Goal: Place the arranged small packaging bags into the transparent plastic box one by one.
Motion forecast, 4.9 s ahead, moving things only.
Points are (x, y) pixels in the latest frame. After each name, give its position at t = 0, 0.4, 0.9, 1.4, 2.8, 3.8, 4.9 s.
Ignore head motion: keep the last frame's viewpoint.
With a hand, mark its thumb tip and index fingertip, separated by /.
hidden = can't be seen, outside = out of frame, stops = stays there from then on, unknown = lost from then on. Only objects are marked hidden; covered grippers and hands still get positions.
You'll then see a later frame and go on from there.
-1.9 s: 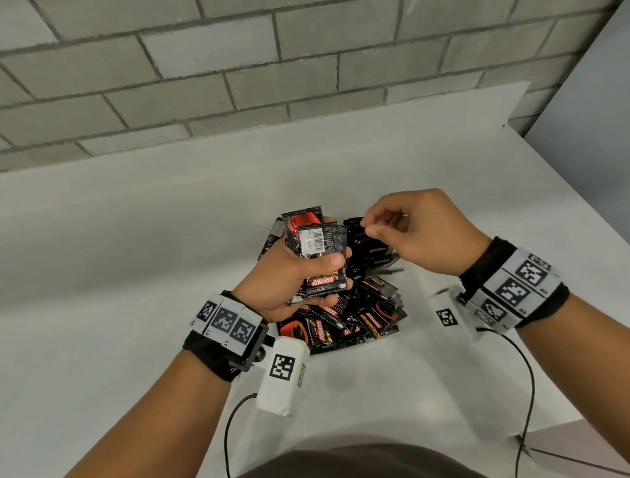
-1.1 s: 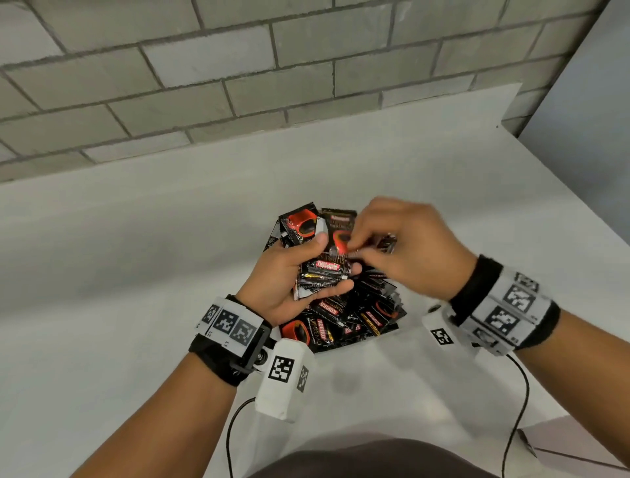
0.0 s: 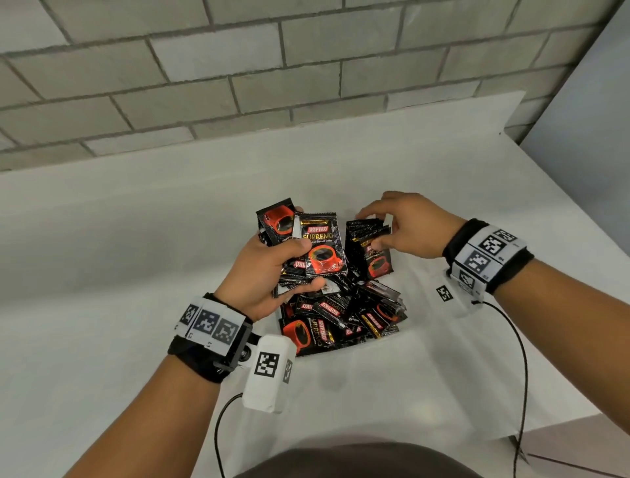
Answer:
bunch of black coffee sachets: (290, 241) (290, 244) (310, 243) (293, 247) (315, 262) (308, 259) (306, 257)
black and red coffee sachet: (322, 244) (323, 247) (352, 250) (382, 260) (387, 264) (387, 264) hidden
black and red coffee sachet: hidden hidden hidden (313, 241) (379, 196) (363, 252) (387, 269)
black and red coffee sachet: hidden hidden hidden hidden (352, 230) (340, 235) (343, 244)
left hand: (311, 242)/(313, 230) (311, 245)/(316, 233) (334, 250)/(339, 228) (313, 247)/(318, 234) (331, 249)/(337, 226) (329, 262)/(326, 230) (329, 262)/(327, 230)
right hand: (374, 244)/(357, 216) (377, 259)/(366, 218) (351, 252)/(340, 213) (387, 254)/(391, 249) (391, 195)/(400, 187) (371, 236)/(380, 220) (379, 249)/(384, 227)

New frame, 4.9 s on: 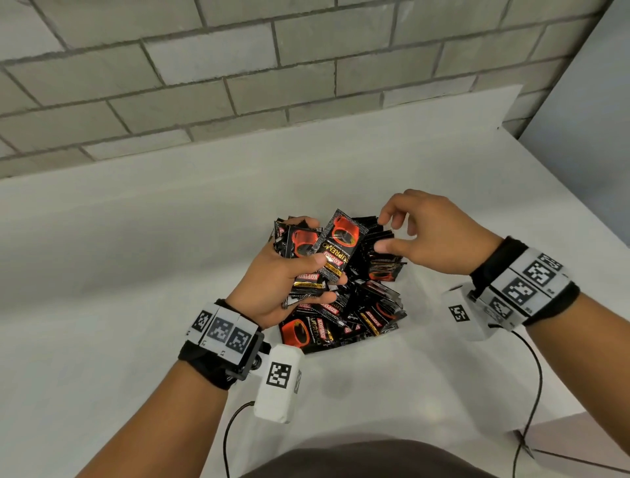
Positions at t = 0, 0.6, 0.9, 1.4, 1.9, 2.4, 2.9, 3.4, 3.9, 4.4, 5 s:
bunch of black coffee sachets: (303, 256) (299, 252) (320, 254) (290, 253) (296, 254) (298, 255) (395, 299) (386, 302) (377, 303) (311, 231) (340, 256)
black and red coffee sachet: (340, 242) (380, 213) (362, 241) (403, 293) (389, 254) (380, 261) hidden hidden hidden hidden hidden
left hand: (326, 260)/(324, 229) (322, 243)/(320, 221) (348, 262)/(339, 232) (314, 249)/(310, 224) (317, 253)/(314, 229) (321, 257)/(316, 231) (371, 306)/(407, 298) (364, 291)/(391, 291) (356, 300)/(390, 293) (329, 248)/(336, 217) (357, 290)/(359, 244)
right hand: (376, 247)/(381, 225) (374, 231)/(380, 212) (358, 249)/(360, 230) (392, 275)/(396, 280) (385, 251)/(387, 250) (383, 260)/(381, 238) (386, 258)/(375, 233) (378, 257)/(366, 233) (380, 262)/(370, 218) (378, 256)/(371, 217) (330, 262)/(325, 227)

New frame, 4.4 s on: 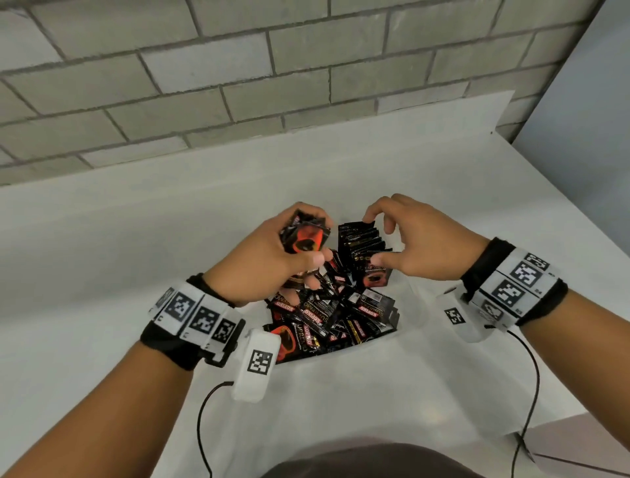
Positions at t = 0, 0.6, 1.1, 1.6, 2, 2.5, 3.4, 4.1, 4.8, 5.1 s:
bunch of black coffee sachets: (305, 237) (333, 261) (334, 268) (367, 236) (377, 231) (387, 230) (398, 229) (377, 232) (318, 266) (306, 265)
black sachet with barcode: (300, 241) (300, 241) (300, 241) (300, 241) (287, 212) (278, 224) (287, 228) (261, 191) hidden hidden
black sachet with barcode: (271, 242) (271, 242) (274, 239) (276, 236) (275, 206) (276, 223) (284, 228) (255, 193) hidden hidden
black sachet with barcode: hidden hidden hidden (303, 244) (303, 244) (303, 244) (299, 243) (270, 201) hidden hidden
black and red coffee sachet: hidden (339, 258) (343, 279) (369, 247) (379, 242) (389, 242) (400, 242) (377, 245) (335, 271) (328, 271)
left hand: (323, 253)/(329, 222) (351, 295)/(353, 249) (312, 229)/(311, 202) (269, 250)/(268, 226) (274, 228)/(262, 205) (268, 244)/(275, 212) (276, 242)/(291, 233) (265, 213)/(261, 201) (337, 261)/(353, 252) (320, 253)/(334, 245)
right hand: (373, 260)/(365, 221) (324, 267)/(319, 232) (335, 273)/(334, 237) (362, 240)/(371, 208) (372, 235)/(383, 203) (383, 234)/(394, 204) (394, 235)/(406, 204) (372, 237)/(380, 202) (324, 271)/(314, 217) (324, 265)/(344, 229)

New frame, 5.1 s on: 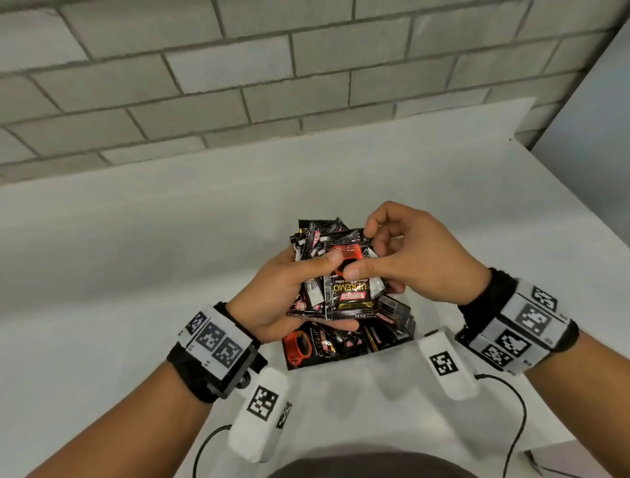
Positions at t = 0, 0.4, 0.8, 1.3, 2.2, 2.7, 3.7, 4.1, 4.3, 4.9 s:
bunch of black coffee sachets: (327, 270) (309, 267) (234, 242) (336, 279) (294, 274) (314, 276) (324, 282) (307, 275) (306, 277) (319, 273)
black and red coffee sachet: (349, 277) (358, 265) (417, 249) (368, 248) (394, 277) (395, 286) hidden hidden hidden hidden
black and red coffee sachet: hidden hidden hidden hidden (316, 279) (339, 279) (365, 289) (396, 270) (394, 277) (397, 281)
left hand: (343, 259)/(355, 251) (328, 258)/(335, 245) (243, 234)/(252, 220) (345, 283)/(352, 269) (303, 271)/(310, 264) (324, 274)/(333, 262) (351, 287)/(354, 266) (327, 277)/(330, 263) (324, 280)/(330, 265) (335, 277)/(339, 263)
right hand: (346, 272)/(366, 235) (365, 250)/(362, 243) (427, 232)/(409, 221) (369, 284)/(359, 256) (404, 266)/(407, 266) (371, 265)/(380, 254) (367, 283)/(365, 251) (407, 255)/(403, 248) (403, 270)/(401, 267) (408, 282)/(407, 249)

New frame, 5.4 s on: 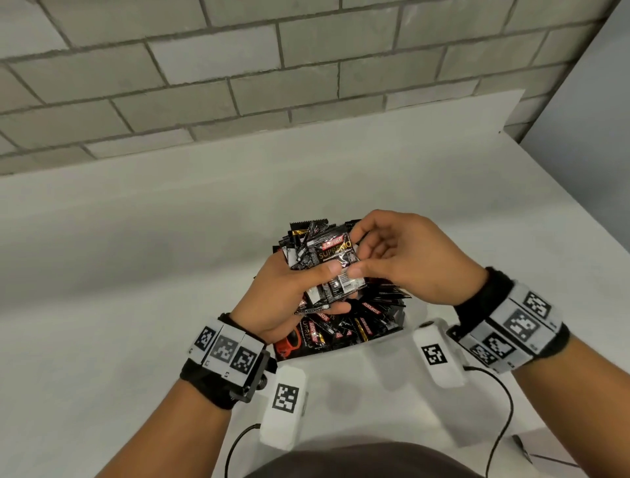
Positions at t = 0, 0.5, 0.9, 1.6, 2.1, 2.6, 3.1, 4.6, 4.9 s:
bunch of black coffee sachets: (320, 264) (297, 256) (299, 259) (308, 259) (314, 260) (312, 265) (301, 261) (314, 263) (308, 266)
black and red coffee sachet: (338, 262) (310, 253) (312, 259) (321, 260) (354, 248) (339, 256) (388, 266) hidden hidden
black and red coffee sachet: hidden hidden hidden hidden hidden hidden (314, 260) (365, 220) (335, 246)
left hand: (340, 265)/(344, 248) (311, 260)/(315, 246) (313, 265)/(314, 247) (323, 266)/(322, 245) (332, 260)/(338, 248) (332, 261)/(339, 251) (314, 263)/(320, 255) (326, 264)/(333, 253) (329, 264)/(337, 248)
right hand: (345, 277)/(350, 244) (389, 284)/(391, 258) (387, 257)/(379, 246) (369, 253)/(375, 230) (352, 262)/(354, 220) (349, 262)/(346, 250) (398, 255)/(396, 248) (371, 245)/(376, 226) (339, 273)/(339, 260)

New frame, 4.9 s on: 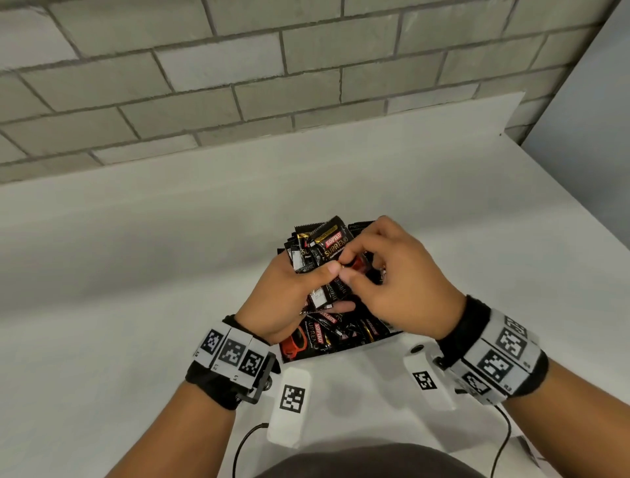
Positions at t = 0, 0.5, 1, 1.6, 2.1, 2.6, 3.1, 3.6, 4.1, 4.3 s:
bunch of black coffee sachets: (313, 268) (303, 266) (299, 266) (307, 267) (320, 264) (319, 273) (294, 265) (296, 265) (297, 267) (301, 267)
black and red coffee sachet: (340, 248) (379, 277) (381, 276) (392, 273) hidden hidden hidden hidden hidden hidden
black and red coffee sachet: (324, 262) (315, 264) (312, 264) (319, 266) (367, 227) (350, 274) (406, 302) (394, 270) (404, 284) (396, 283)
left hand: (334, 266)/(341, 250) (315, 268)/(320, 254) (312, 267)/(318, 256) (318, 270)/(323, 257) (332, 255)/(344, 250) (346, 277)/(348, 260) (310, 267)/(314, 255) (313, 267)/(316, 255) (313, 269)/(317, 259) (316, 270)/(320, 258)
right hand: (344, 274)/(344, 261) (399, 253)/(385, 251) (392, 279)/(384, 259) (391, 278)/(387, 253) (379, 238)/(384, 216) (352, 275)/(346, 219) (408, 300)/(411, 285) (407, 262)/(414, 256) (410, 282)/(411, 278) (409, 279)/(410, 277)

